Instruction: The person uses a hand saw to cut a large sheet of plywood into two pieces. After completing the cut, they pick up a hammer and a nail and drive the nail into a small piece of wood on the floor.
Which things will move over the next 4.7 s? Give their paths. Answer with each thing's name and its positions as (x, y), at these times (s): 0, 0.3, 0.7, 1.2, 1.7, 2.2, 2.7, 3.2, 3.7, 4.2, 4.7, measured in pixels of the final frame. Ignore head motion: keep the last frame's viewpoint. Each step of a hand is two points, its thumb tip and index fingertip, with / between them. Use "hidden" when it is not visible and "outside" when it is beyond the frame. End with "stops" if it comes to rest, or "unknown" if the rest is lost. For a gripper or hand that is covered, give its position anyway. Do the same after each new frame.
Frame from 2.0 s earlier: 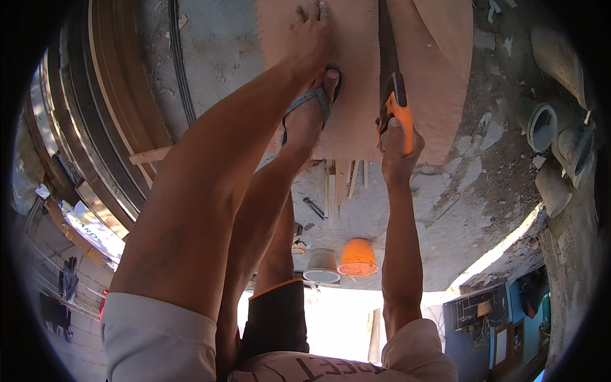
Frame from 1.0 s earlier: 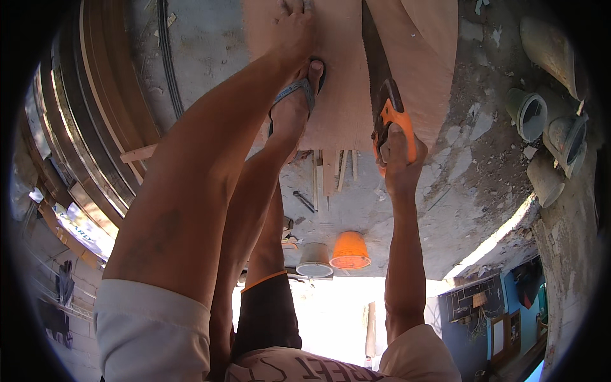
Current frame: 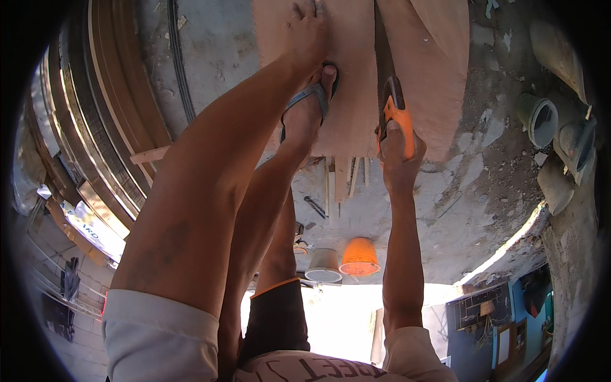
hand saw with orange handle: (391, 91) (392, 131) (388, 174) (383, 174) (389, 172) (393, 188) (388, 190) (383, 189) (381, 186) (379, 184) (386, 180)
left hand: (317, 37)/(315, 3) (314, 34)/(315, 1) (319, 39)/(315, 3) (308, 37)/(303, 3) (310, 33)/(307, 2) (312, 36)/(314, 4) (304, 34)/(299, 3) (311, 40)/(306, 4) (307, 39)/(300, 5) (309, 39)/(304, 0) (314, 34)/(311, 0)
right hand: (394, 129)/(387, 146) (399, 188)/(390, 200) (388, 231)/(389, 211) (380, 230)/(378, 218) (395, 238)/(386, 224) (400, 259)/(391, 245) (393, 261)/(391, 242) (388, 256)/(382, 235) (382, 253)/(382, 231) (373, 247)/(376, 228) (388, 249)/(382, 247)

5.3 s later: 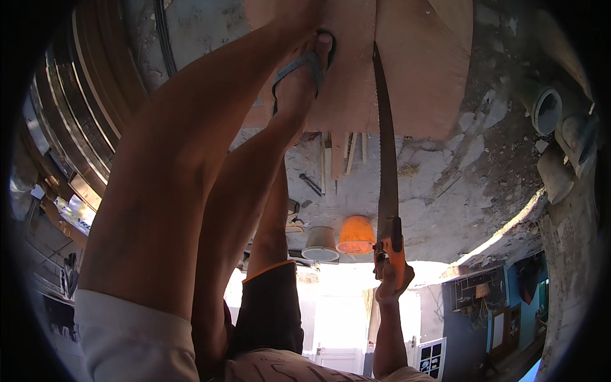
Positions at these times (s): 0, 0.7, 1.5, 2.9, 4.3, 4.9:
hand saw with orange handle: (389, 181) (387, 111) (382, 155) (378, 181) (379, 166) (379, 208)
left hand: (327, 4)/outside (314, 8)/outside (316, 46)/(314, 13) (318, 46)/(318, 24) (324, 39)/(325, 18) (315, 40)/(315, 14)
right hand: (393, 244)/(385, 252) (389, 157)/(378, 169) (378, 213)/(371, 206) (372, 240)/(376, 223) (377, 223)/(370, 213) (377, 275)/(378, 257)

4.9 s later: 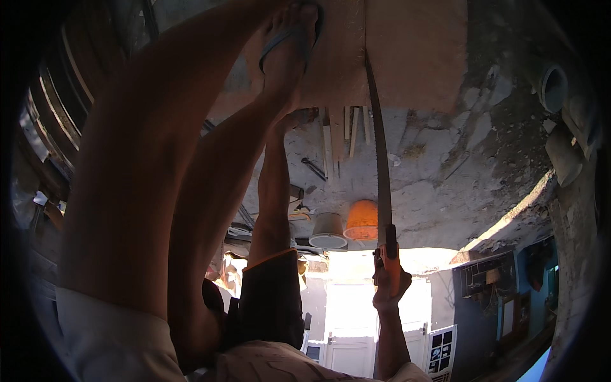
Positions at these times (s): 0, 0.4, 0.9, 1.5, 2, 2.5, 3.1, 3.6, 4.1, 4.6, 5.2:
hand saw with orange handle: (384, 186) (382, 144) (379, 145) (376, 193) (372, 192) (366, 195) (366, 179) (357, 175) (369, 198) (375, 175) (365, 174)
left hand: (299, 16)/outside outside outside outside outside outside outside outside outside outside outside
right hand: (385, 260)/(387, 240) (388, 201)/(378, 197) (382, 201)/(375, 197) (370, 261)/(373, 247) (363, 255)/(369, 237) (349, 272)/(357, 259) (351, 253)/(358, 240) (346, 252)/(350, 244) (360, 261)/(360, 253) (374, 232)/(373, 218) (364, 224)/(364, 211)

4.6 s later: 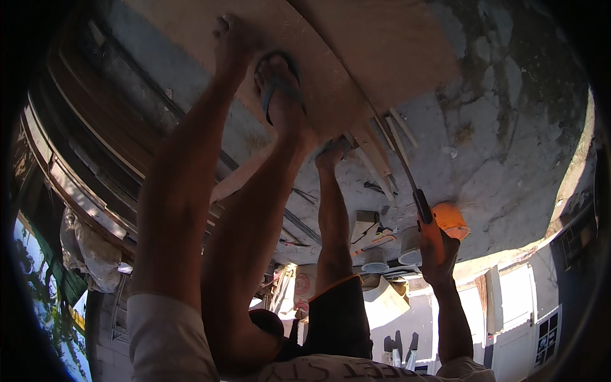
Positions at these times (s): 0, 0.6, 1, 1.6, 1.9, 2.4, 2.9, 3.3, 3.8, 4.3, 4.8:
hand saw with orange handle: (411, 180) (402, 181) (410, 199) (413, 213) (375, 126) (384, 138) (396, 175) (409, 199) (405, 183) (392, 157) (380, 130)
left hand: (255, 45)/(231, 21) (261, 37)/(233, 12) (259, 39)/(228, 14) (258, 40)/(228, 16) (254, 34)/(227, 9) (259, 35)/(228, 9) (256, 36)/(224, 13) (256, 37)/(221, 17) (235, 71)/(224, 87) (234, 72)/(238, 81) (241, 69)/(245, 76)
right hand: (424, 238)/(422, 223) (414, 232)/(414, 219) (422, 265)/(423, 243) (424, 274)/(427, 254) (386, 173)/(388, 168) (393, 178)/(395, 177) (411, 227)/(410, 218) (420, 258)/(423, 235) (414, 242)/(416, 226) (399, 213)/(402, 207) (391, 173)/(394, 175)

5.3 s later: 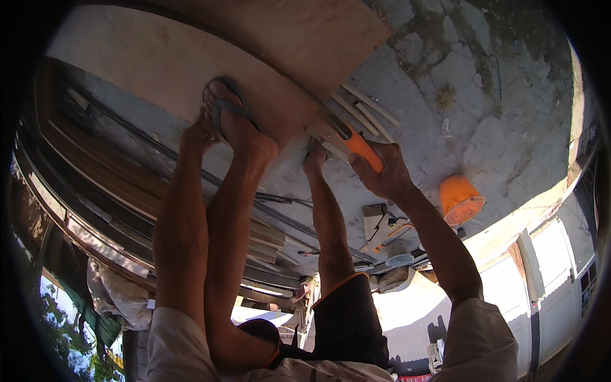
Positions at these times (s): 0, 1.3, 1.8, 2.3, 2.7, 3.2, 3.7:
hand saw with orange handle: (334, 124) (426, 206) (404, 223) (397, 240) (388, 271) (393, 284) (414, 285)
long plywood piece: (191, 65) (153, 60) (161, 35) outside stops
left hand: (199, 108)/(213, 115) (205, 109)/(210, 120) (250, 62)/(218, 62) (289, 213)/(269, 194) (223, 274)/(214, 266) (289, 322)/(299, 312) (321, 334)/(318, 325)
right hand: (355, 161)/(359, 158) (433, 243)/(426, 248) (411, 253)/(404, 254) (404, 264)/(396, 272) (395, 278)/(392, 287) (409, 283)/(412, 292) (416, 281)/(428, 293)

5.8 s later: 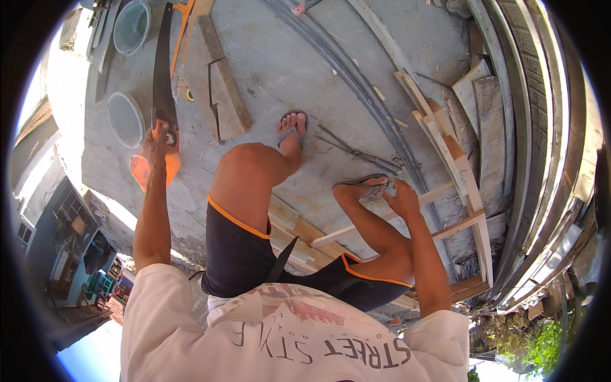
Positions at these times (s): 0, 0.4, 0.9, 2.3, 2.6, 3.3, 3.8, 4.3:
hand saw with orange handle: (162, 91) (158, 80) (172, 75) hidden (178, 73) stops
hammer with pink and black handle: (305, 6) (305, 6) (305, 6) (305, 6) (305, 6) (305, 6) outside (408, 0)
metal pincers: (372, 159) (375, 161) (332, 86) (322, 78) stops
bunch of thin metal rods: (336, 141) (336, 141) hidden (308, 102) (319, 98) (313, 104) stops
left hand: (164, 126)/(158, 125) (160, 107)/(151, 107) (179, 103)/(167, 99) (283, 95)/(285, 88) (299, 98)/(303, 97) (285, 82)/(293, 81) (268, 77)/(258, 65) (281, 82)/(277, 71)
right hand: (384, 193)/(393, 180) (369, 171)/(368, 158) (324, 126)/(332, 107) (329, 129)/(330, 126) (334, 112)/(335, 109) (303, 23)/(307, 32) outside (419, 49)/(428, 45)

